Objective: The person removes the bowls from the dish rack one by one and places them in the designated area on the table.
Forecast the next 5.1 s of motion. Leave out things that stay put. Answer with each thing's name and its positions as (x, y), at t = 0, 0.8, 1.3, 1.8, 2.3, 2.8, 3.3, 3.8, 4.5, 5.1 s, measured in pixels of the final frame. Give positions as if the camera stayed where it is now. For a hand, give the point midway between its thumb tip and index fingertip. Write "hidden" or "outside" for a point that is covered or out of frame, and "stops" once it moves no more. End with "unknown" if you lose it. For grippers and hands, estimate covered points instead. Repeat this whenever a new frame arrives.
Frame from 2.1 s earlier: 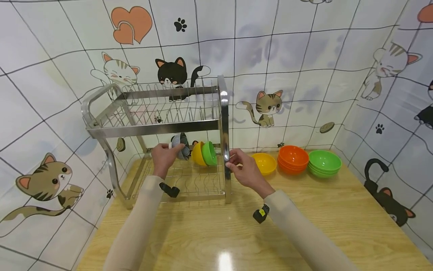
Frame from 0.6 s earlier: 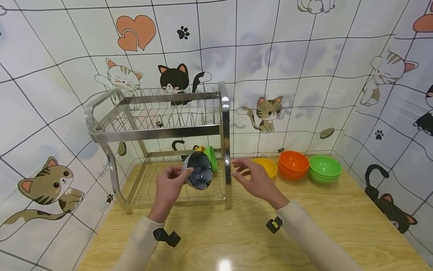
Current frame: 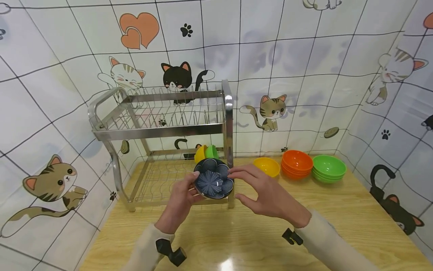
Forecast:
blue patterned ceramic bowl: (213, 179) (229, 184) (235, 179) (255, 168) (265, 168) (269, 179) (271, 188) (271, 193) stops
left hand: (204, 175) (220, 176) (225, 174) (220, 163) (232, 154) stops
right hand: (235, 188) (243, 205) (250, 202) (268, 189) (276, 186) (276, 195) (281, 204) (280, 209) (280, 211) (275, 209)

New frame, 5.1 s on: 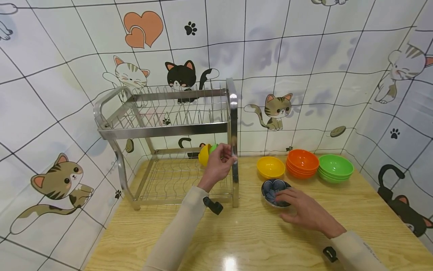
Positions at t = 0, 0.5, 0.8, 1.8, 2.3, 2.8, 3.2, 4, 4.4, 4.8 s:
left hand: (238, 155) (238, 155) (238, 155) (230, 153) (216, 149) (207, 148) (205, 149) (210, 154) (208, 152) (205, 149)
right hand: (280, 209) (276, 202) (272, 193) (258, 166) (246, 158) (238, 154) (237, 156) stops

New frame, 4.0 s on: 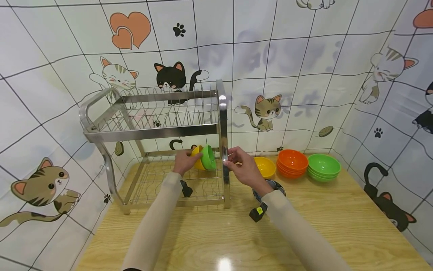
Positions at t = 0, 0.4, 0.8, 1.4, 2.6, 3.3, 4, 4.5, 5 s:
yellow plastic bowl: (198, 158) (196, 157) (194, 154) (187, 147) (190, 152) (194, 161) (200, 170) (212, 180) (222, 186)
left hand: (201, 155) (199, 153) (197, 150) (191, 145) (186, 147) (187, 157) (191, 163) (203, 171) (214, 175)
right hand: (228, 159) (228, 159) (228, 160) (228, 161) (228, 162) (228, 162) (233, 166) (233, 185) (237, 206)

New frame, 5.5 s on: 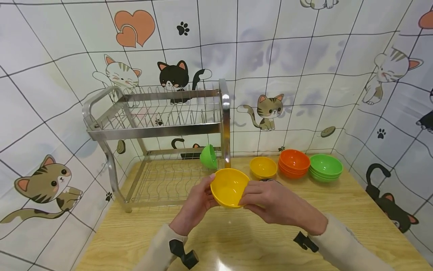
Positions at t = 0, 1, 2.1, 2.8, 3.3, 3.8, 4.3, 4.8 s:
yellow plastic bowl: (230, 188) (246, 169) (261, 157) (262, 162) (262, 164) stops
left hand: (222, 177) (220, 164) (231, 158) stops
right hand: (245, 209) (259, 189) (267, 167) (268, 170) (268, 173) stops

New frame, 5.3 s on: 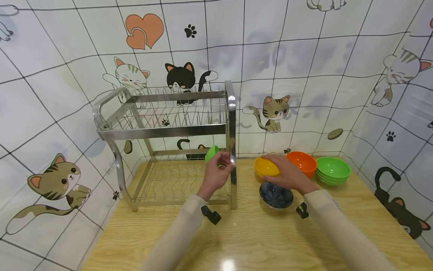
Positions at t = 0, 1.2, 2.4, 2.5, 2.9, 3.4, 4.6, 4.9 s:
left hand: (236, 161) (224, 150) (212, 150) (213, 151) (217, 156) (218, 154) (209, 146) (207, 146)
right hand: (264, 168) (237, 159) (235, 159) (235, 159) (236, 160) stops

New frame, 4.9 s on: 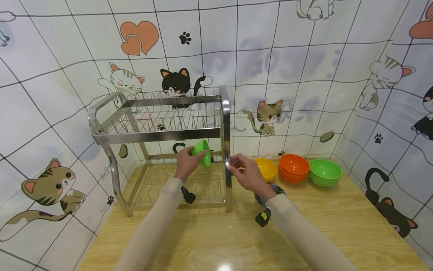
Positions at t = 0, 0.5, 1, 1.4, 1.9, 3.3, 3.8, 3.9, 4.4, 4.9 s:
green plastic bowl: (202, 153) (200, 153) (199, 158) (201, 163) (206, 173) (231, 189) (235, 183) (236, 182) (252, 169) (267, 160)
left hand: (203, 149) (198, 149) (195, 154) (195, 159) (198, 170) (222, 180) (223, 175) (223, 174) (221, 164) (229, 160)
right hand: (231, 166) (231, 166) (231, 166) (234, 168) (238, 175) (246, 209) (251, 205) (254, 203) (267, 189) (280, 178)

